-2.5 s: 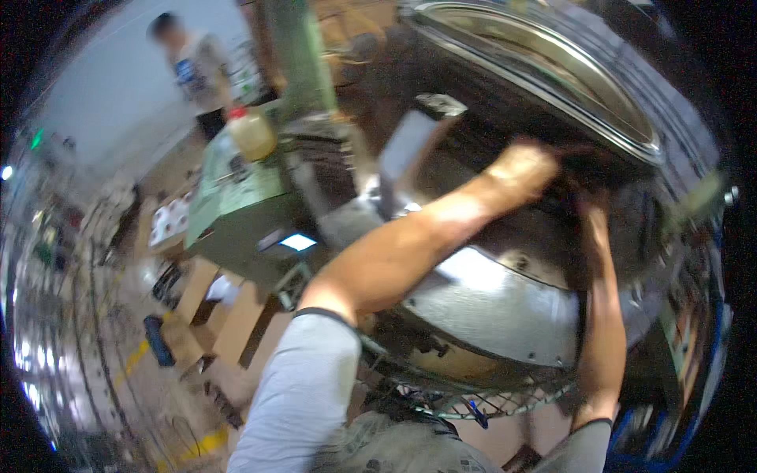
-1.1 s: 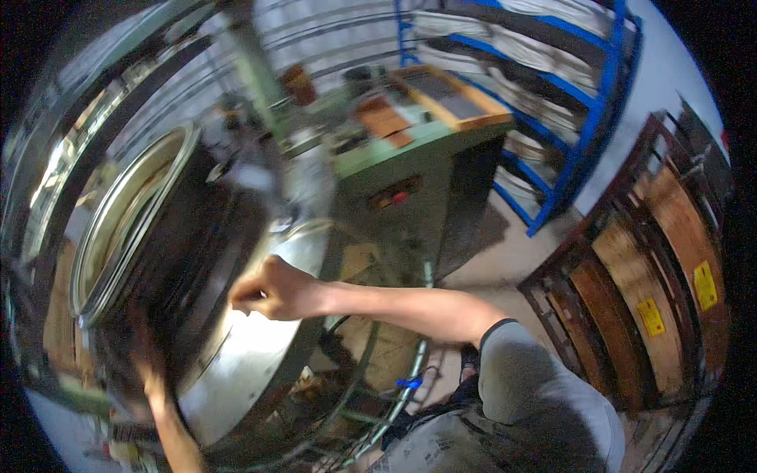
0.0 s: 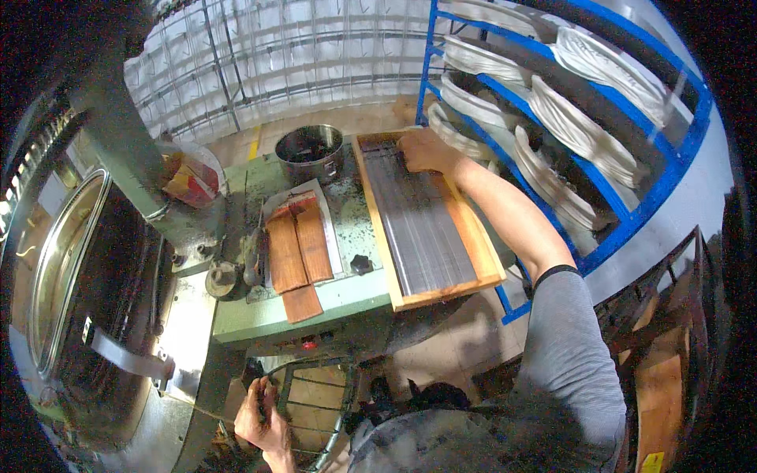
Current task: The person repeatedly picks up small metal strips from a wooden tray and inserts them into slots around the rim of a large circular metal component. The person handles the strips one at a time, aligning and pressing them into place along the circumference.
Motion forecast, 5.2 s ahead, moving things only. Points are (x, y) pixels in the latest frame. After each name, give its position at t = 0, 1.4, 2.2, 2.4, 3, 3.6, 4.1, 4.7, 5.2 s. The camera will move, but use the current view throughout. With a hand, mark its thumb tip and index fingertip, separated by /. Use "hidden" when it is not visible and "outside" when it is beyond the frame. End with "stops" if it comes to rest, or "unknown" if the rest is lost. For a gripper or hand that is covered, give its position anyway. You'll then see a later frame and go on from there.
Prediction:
bunch of thin metal strips: (381, 150) (407, 338) outside outside outside outside outside outside outside
left hand: (264, 387)/(253, 379) (414, 354)/(366, 342) outside outside outside outside outside outside outside
right hand: (410, 158)/(410, 153) (451, 312)/(442, 305) outside outside outside outside outside outside outside

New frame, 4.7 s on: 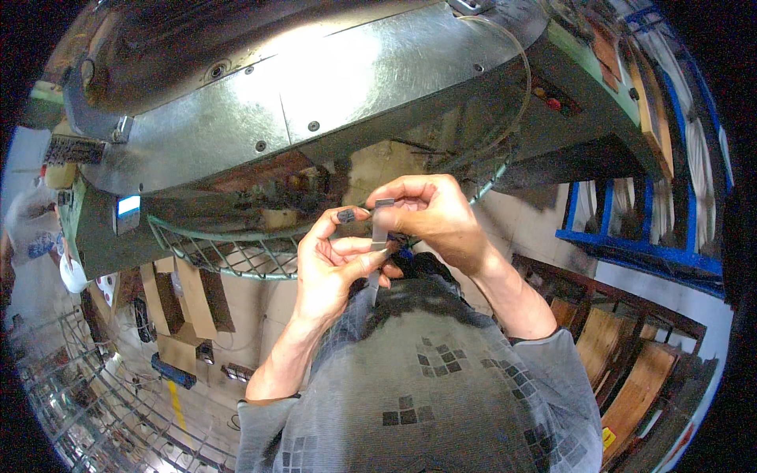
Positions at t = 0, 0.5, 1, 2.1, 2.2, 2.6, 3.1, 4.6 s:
bunch of thin metal strips: (380, 242) (393, 255) (389, 261) (355, 199) (354, 201) (353, 225) (352, 245) (379, 237)
left hand: (381, 251)/(365, 212) (389, 275)/(377, 229) (387, 278)/(371, 232) (367, 223)/(348, 198) (368, 225)/(351, 199) (362, 251)/(342, 220) (353, 263)/(334, 235) (390, 259)/(374, 222)
right hand: (376, 206)/(372, 210) (379, 241)/(384, 245) (380, 244)/(390, 247) (344, 175)/(336, 173) (340, 176)/(334, 172) (338, 207)/(334, 200) (372, 218)/(348, 219) (368, 224)/(359, 211)

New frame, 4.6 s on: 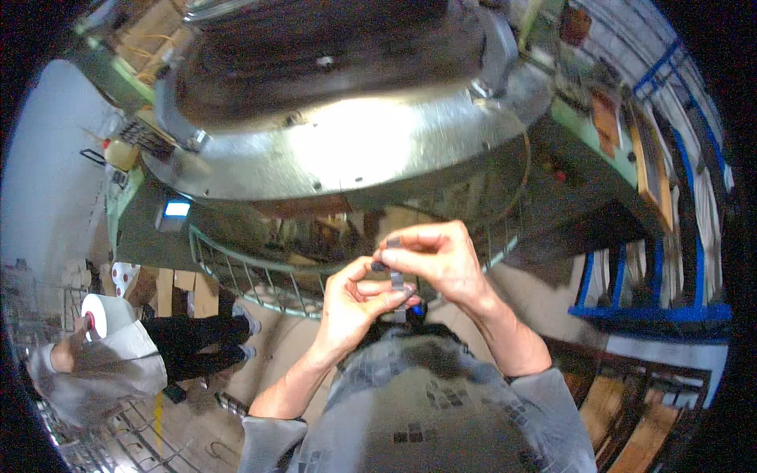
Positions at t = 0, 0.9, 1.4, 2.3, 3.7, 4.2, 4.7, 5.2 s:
bunch of thin metal strips: (396, 272) (328, 42) (342, 28) (334, 45) (346, 25) stops
left hand: (403, 291)/(394, 261) (327, 39)/(328, 35) (316, 41)/(320, 33) (328, 38)/(325, 28) (311, 53)/(324, 45) stops
right hand: (389, 259)/(384, 249) (348, 69)/(347, 62) (349, 63)/(344, 68) (333, 63)/(333, 70) (349, 51)/(357, 63) (352, 55)/(355, 61) stops

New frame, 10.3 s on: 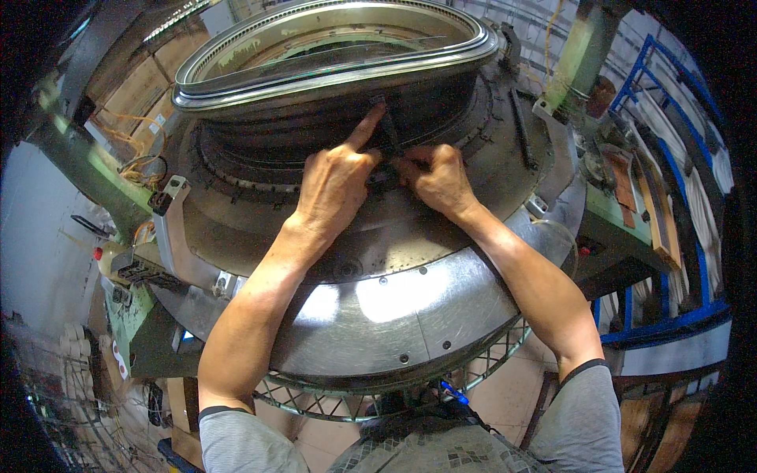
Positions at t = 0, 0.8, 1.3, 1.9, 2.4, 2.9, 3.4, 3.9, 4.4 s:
bunch of thin metal strips: hidden hidden hidden hidden (360, 125) (370, 125) (399, 128) (398, 122) (398, 122)
left hand: (356, 167)/(368, 165) (349, 159)/(367, 150) (347, 157)/(376, 124) (336, 148)/(372, 116) (348, 136)/(350, 121) (378, 129)/(377, 120) (374, 139)/(373, 127) (363, 145)/(378, 131) (364, 160)/(378, 147)
right hand: (397, 160)/(400, 166) (395, 164)/(399, 165) (389, 163)/(396, 165) (374, 129)/(402, 122) (380, 113)/(373, 110) (391, 165)/(389, 158) (408, 163)/(409, 171) stops

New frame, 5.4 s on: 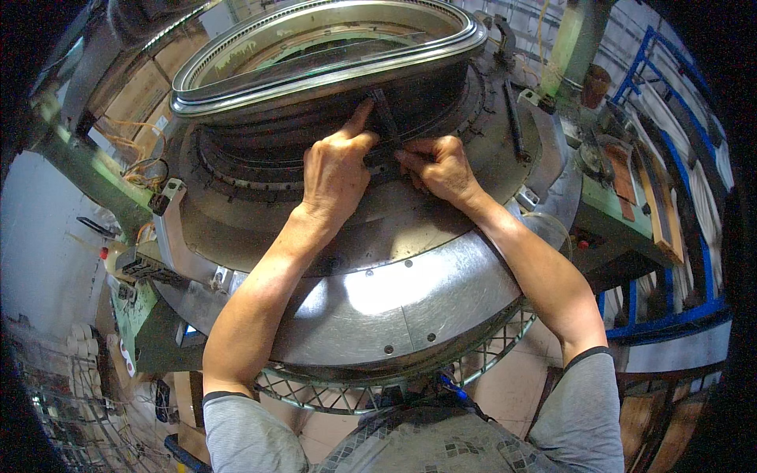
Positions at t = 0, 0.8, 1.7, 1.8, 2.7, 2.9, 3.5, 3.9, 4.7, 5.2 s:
bunch of thin metal strips: (387, 118) (387, 119) (387, 118) (386, 118) (389, 119) (388, 120) (389, 120) (389, 119) (390, 120) (386, 139)
left hand: (352, 156)/(367, 144) (352, 156)/(368, 144) (354, 157)/(371, 143) (354, 157)/(372, 143) (354, 155)/(373, 143) (356, 153)/(373, 144) (355, 156)/(373, 144) (354, 155)/(372, 145) (356, 151)/(374, 139) (358, 158)/(357, 161)

